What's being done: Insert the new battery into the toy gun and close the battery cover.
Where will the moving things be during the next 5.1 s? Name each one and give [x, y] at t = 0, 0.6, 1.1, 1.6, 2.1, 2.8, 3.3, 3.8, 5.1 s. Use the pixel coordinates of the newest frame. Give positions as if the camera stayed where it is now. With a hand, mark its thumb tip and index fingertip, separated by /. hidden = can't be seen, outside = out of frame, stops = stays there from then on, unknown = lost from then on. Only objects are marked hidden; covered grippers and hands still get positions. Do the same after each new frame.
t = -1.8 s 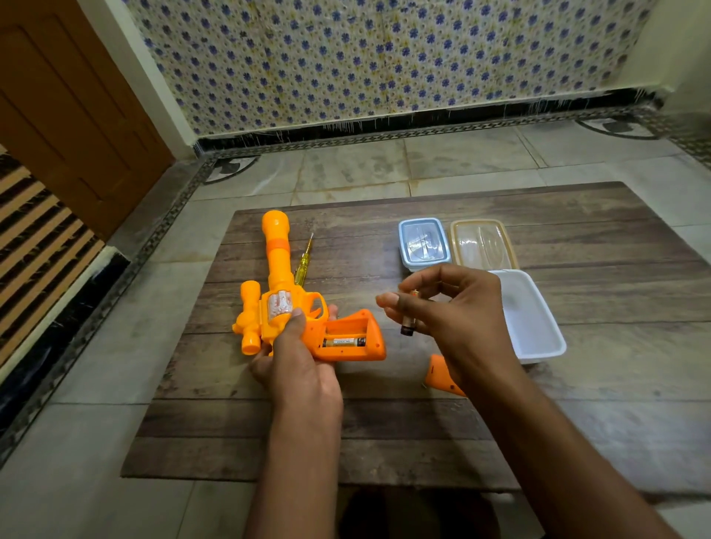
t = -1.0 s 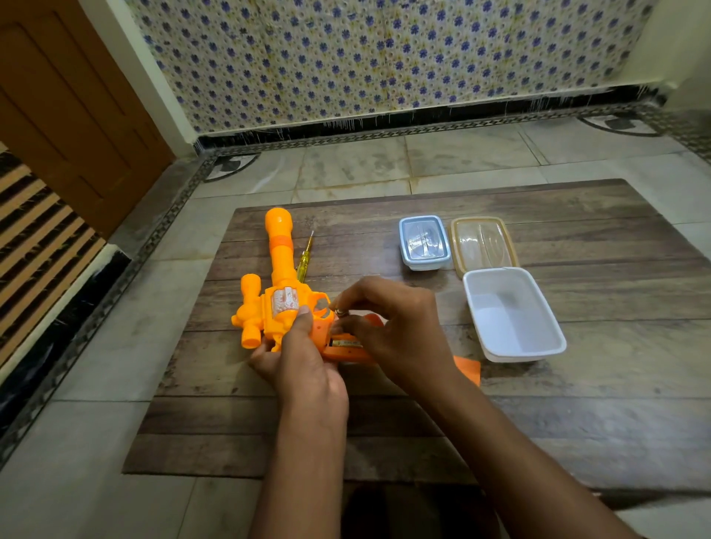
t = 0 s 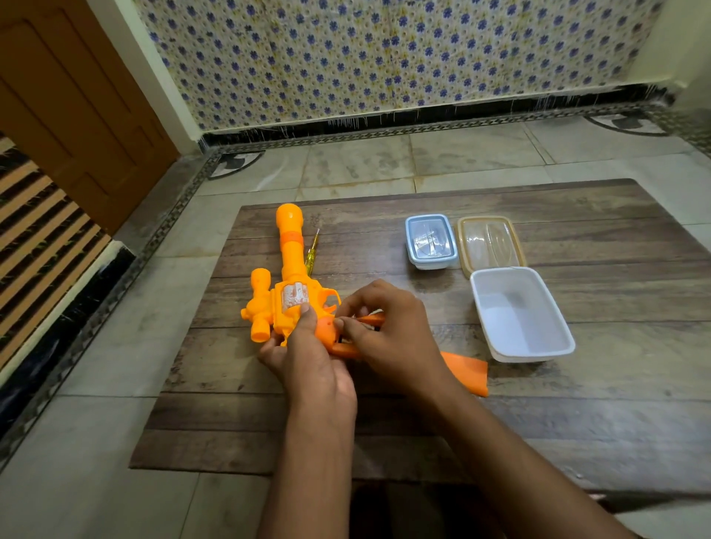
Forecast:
orange battery cover: [464, 372] [464, 372] [464, 372] [464, 372] [461, 385] [420, 351] [374, 326] [369, 333] [352, 356]
left hand: [314, 305]/[289, 308] [309, 307]/[287, 312] [315, 308]/[289, 310] [311, 305]/[284, 309] [313, 305]/[284, 307] [316, 308]/[283, 314] [316, 307]/[284, 313] [314, 306]/[285, 311] [318, 299]/[319, 299]
right hand: [342, 322]/[340, 319] [344, 328]/[340, 325] [345, 328]/[343, 327] [352, 317]/[355, 305] [449, 373]/[436, 347] [407, 341]/[397, 318] [371, 319]/[375, 301] [361, 339]/[352, 305] [347, 371]/[348, 342]

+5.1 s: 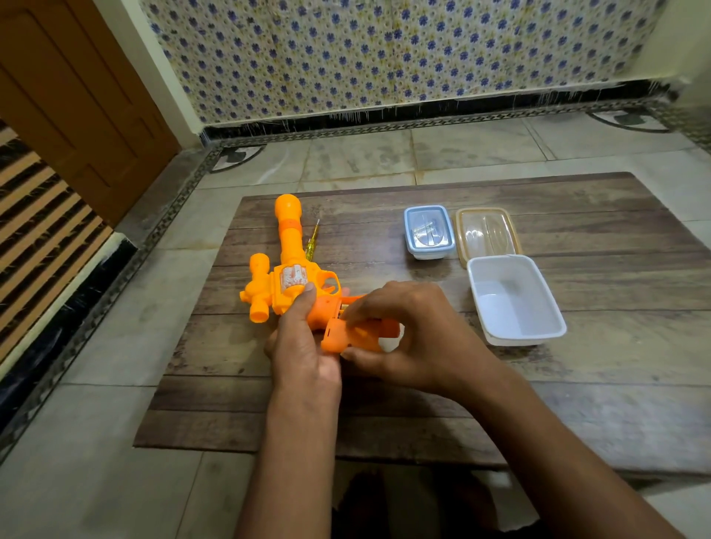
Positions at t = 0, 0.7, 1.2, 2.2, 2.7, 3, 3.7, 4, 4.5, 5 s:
orange battery cover: [350, 337] [353, 333] [356, 323] [368, 325] stops
left hand: [318, 286]/[319, 287] [316, 283]/[310, 283] [317, 285]/[309, 281] [338, 300]/[310, 281] [339, 299]/[312, 279] [337, 299]/[309, 280] [336, 302]/[308, 283] stops
right hand: [345, 353]/[346, 325] [346, 351]/[347, 325] [352, 338]/[352, 312] [416, 315]/[396, 309] [430, 364]/[424, 361] [426, 353]/[424, 360] [421, 358]/[413, 355] [409, 354]/[397, 342] [395, 310]/[389, 305] [371, 330]/[359, 328]

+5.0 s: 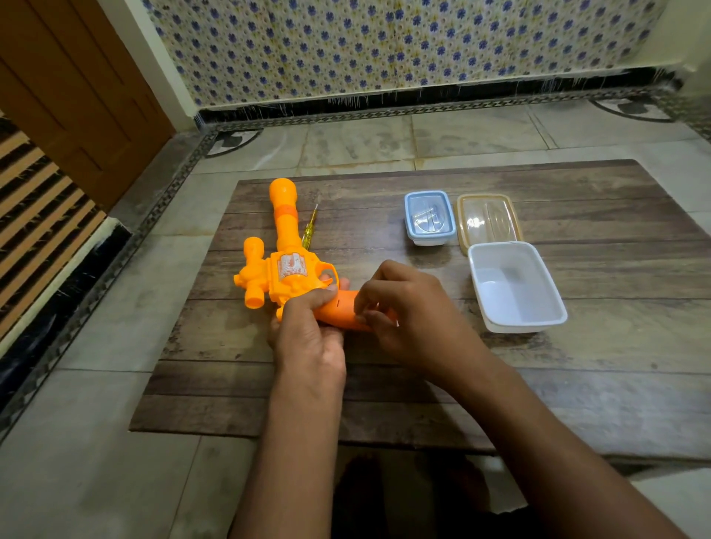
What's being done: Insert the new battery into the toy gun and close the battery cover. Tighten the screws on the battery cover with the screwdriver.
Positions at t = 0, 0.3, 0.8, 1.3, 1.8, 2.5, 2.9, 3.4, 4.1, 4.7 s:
orange toy gun: [294, 267] [295, 267] [294, 267] [294, 267] [295, 267] [295, 267] [291, 268] [262, 270] [264, 269] [296, 271]
small screw: hidden hidden hidden hidden [361, 313] hidden hidden [354, 330] stops
yellow screwdriver: [309, 230] [309, 230] [309, 230] [309, 230] [309, 230] [309, 230] [309, 230] [309, 230] [322, 248] [398, 266]
left hand: [338, 290]/[314, 274] [338, 289]/[311, 274] [340, 290]/[319, 275] [339, 290]/[312, 274] [341, 289]/[315, 272] [338, 289]/[311, 273] [335, 290]/[311, 273] [297, 291]/[279, 274] [297, 290]/[277, 279] [332, 292]/[307, 278]
right hand: [370, 316]/[358, 313] [370, 313]/[362, 317] [371, 322]/[368, 319] [366, 313]/[355, 321] [370, 315]/[362, 309] [362, 315]/[364, 307] [354, 312]/[358, 302] [336, 267]/[327, 268] [342, 253]/[335, 255] [399, 247]/[401, 226]

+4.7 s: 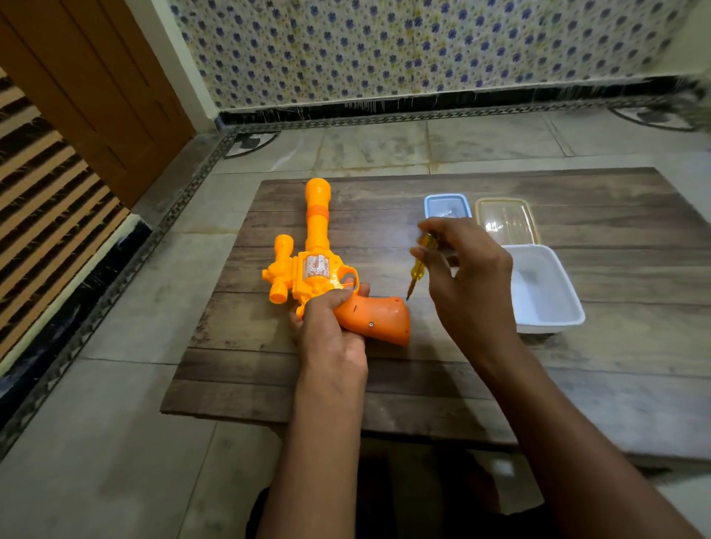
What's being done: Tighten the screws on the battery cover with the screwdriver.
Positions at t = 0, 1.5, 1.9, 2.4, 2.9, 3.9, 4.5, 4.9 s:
yellow screwdriver: [420, 264] [391, 262] [391, 262] [385, 270] [385, 274] [377, 279] [379, 280] [384, 280]
right hand: [422, 246]/[425, 226] [387, 265]/[399, 221] [384, 261]/[399, 217] [378, 274]/[374, 230] [378, 262]/[373, 233] [382, 259]/[366, 245] [391, 267]/[367, 241] [392, 253]/[374, 240]

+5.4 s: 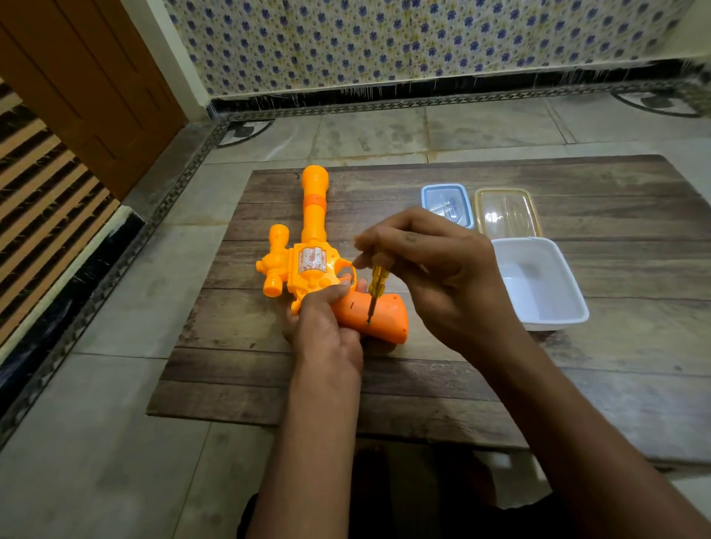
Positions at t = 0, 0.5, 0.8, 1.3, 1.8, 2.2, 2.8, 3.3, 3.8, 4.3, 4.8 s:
right hand: [383, 251]/[363, 231] [383, 255]/[361, 238] [364, 262]/[361, 238] [376, 259]/[366, 238] [372, 253]/[369, 235] [383, 260]/[362, 227] [379, 258]/[360, 231] [374, 260]/[361, 234] [384, 263]/[355, 227] [371, 261]/[361, 239] [389, 267]/[353, 240]

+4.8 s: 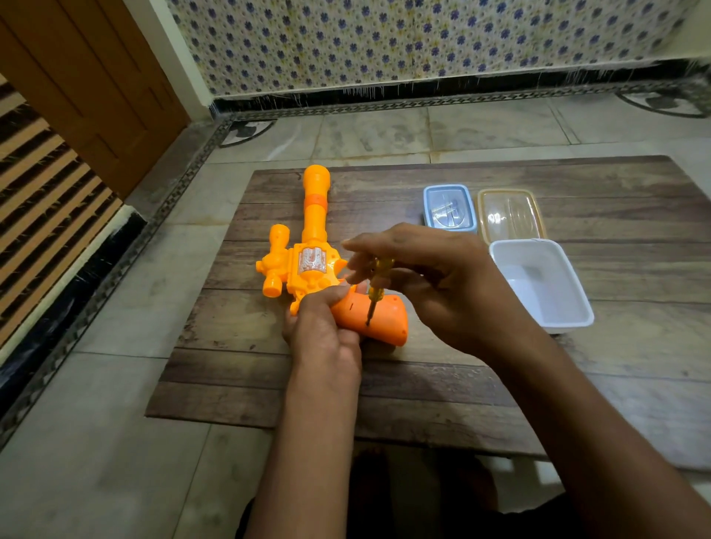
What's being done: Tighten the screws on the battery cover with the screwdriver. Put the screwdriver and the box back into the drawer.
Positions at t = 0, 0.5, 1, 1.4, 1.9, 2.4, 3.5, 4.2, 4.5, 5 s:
orange toy gun: [313, 262] [314, 261] [315, 261] [316, 260] [308, 265] [300, 276] stops
yellow screwdriver: [378, 287] [373, 282] [371, 281] [372, 276] [368, 258] [366, 246] [390, 260] stops
white plastic box: [541, 284] [541, 284] [541, 284] [541, 284] [541, 284] [541, 284] [511, 260] [483, 295] [469, 288] [467, 286]
clear lid with tan rim: [510, 216] [510, 216] [510, 216] [510, 216] [510, 216] [510, 216] [510, 216] [520, 219] [524, 245] [526, 248]
left hand: [358, 278]/[321, 262] [358, 279]/[329, 263] [353, 281]/[328, 266] [358, 283]/[323, 272] [344, 293]/[311, 283] [338, 292]/[310, 294] [412, 272]/[409, 257] [444, 291]/[436, 285] [431, 287]/[421, 278] [430, 285]/[421, 278]
right hand: [391, 269]/[354, 241] [375, 271]/[351, 238] [366, 273]/[359, 246] [357, 277]/[353, 242] [386, 255]/[376, 238] [369, 282]/[357, 271] [501, 249]/[495, 229] [541, 259]/[521, 235] [536, 284]/[533, 283] [503, 271]/[544, 239]

